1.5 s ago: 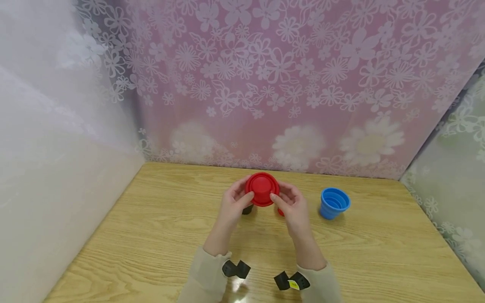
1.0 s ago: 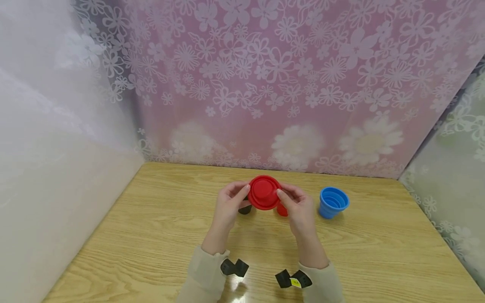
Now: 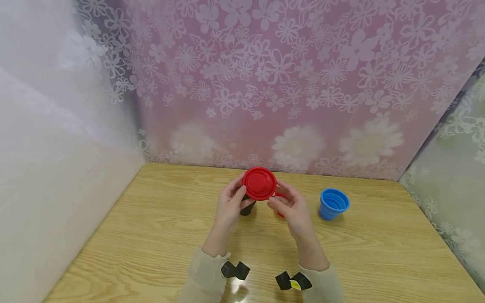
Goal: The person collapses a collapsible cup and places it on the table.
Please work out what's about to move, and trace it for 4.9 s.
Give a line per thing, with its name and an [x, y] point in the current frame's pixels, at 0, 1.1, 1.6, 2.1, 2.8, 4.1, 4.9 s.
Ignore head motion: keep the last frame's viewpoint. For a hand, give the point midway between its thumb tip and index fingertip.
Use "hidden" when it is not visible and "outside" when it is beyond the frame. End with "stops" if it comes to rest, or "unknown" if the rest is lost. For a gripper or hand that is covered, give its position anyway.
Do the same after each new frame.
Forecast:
red collapsible cup: [260, 183] [262, 188] [264, 191] [263, 189] [261, 188] [264, 198] [262, 207]
left hand: [251, 179] [251, 184] [253, 189] [255, 184] [255, 183] [261, 189] [263, 195]

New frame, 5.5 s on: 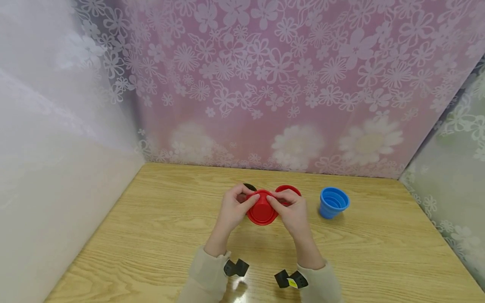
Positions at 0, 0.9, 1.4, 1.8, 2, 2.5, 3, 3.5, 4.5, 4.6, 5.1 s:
red collapsible cup: [262, 208] [261, 210] [261, 210] [261, 211] [261, 210] [261, 207] [270, 198] [266, 194] stops
left hand: [262, 196] [262, 198] [262, 199] [262, 200] [262, 199] [261, 193] [263, 195] [260, 192] [256, 190] stops
right hand: [274, 195] [272, 197] [272, 198] [271, 199] [272, 198] [273, 194] [285, 187] stops

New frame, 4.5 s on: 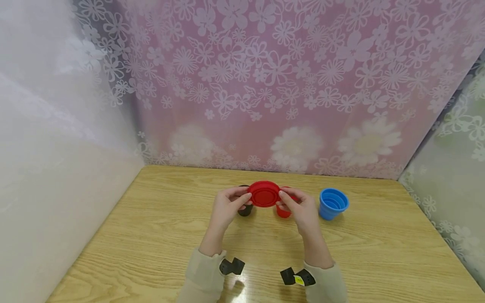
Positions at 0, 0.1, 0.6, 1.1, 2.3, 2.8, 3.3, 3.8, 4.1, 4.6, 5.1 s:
red collapsible cup: [264, 194] [264, 193] [263, 193] [264, 194] [261, 194] [245, 199] [223, 206] [208, 206] stops
left hand: [256, 191] [256, 191] [255, 190] [256, 191] [253, 191] [237, 197] [216, 204] [202, 205] [200, 203] [200, 204] [202, 207]
right hand: [285, 191] [285, 191] [286, 190] [286, 190] [281, 191] [263, 197] [241, 203] [226, 205] [224, 205] stops

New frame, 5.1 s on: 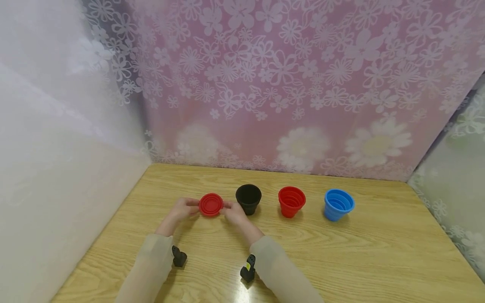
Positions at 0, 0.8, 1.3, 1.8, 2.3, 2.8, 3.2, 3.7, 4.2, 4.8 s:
black collapsible cup: [249, 199] [249, 199] [249, 199] [249, 199] [249, 199] [248, 198] [249, 196] [253, 195] [261, 198] [266, 201]
left hand: [206, 205] [202, 200] [218, 204] [233, 203] [244, 197] [247, 196] [248, 195] [253, 194] [256, 193] [259, 192]
right hand: [226, 206] [225, 205] [237, 206] [261, 203] [265, 199] [261, 195] [262, 194] [268, 194] [276, 191] [282, 191]

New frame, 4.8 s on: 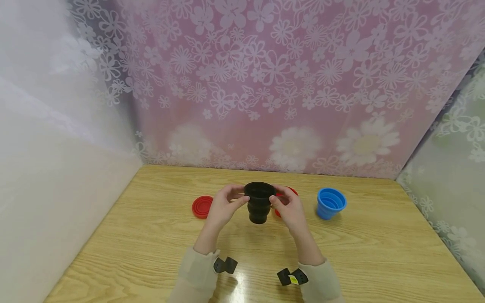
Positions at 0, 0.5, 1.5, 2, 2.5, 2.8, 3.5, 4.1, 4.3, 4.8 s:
black collapsible cup: [259, 201] [258, 201] [260, 212] [266, 208] [262, 210] [262, 210] [264, 211] [265, 209] stops
left hand: [252, 192] [252, 189] [255, 196] [262, 195] [262, 196] [263, 196] [263, 195] [258, 194] stops

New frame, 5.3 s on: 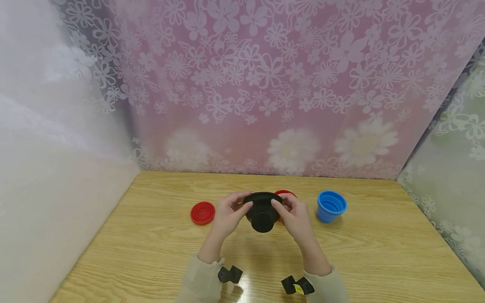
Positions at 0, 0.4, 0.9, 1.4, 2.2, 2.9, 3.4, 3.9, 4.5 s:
black collapsible cup: [262, 211] [259, 209] [265, 217] [259, 219] [264, 211] [263, 207] [256, 201] [260, 204] [261, 205]

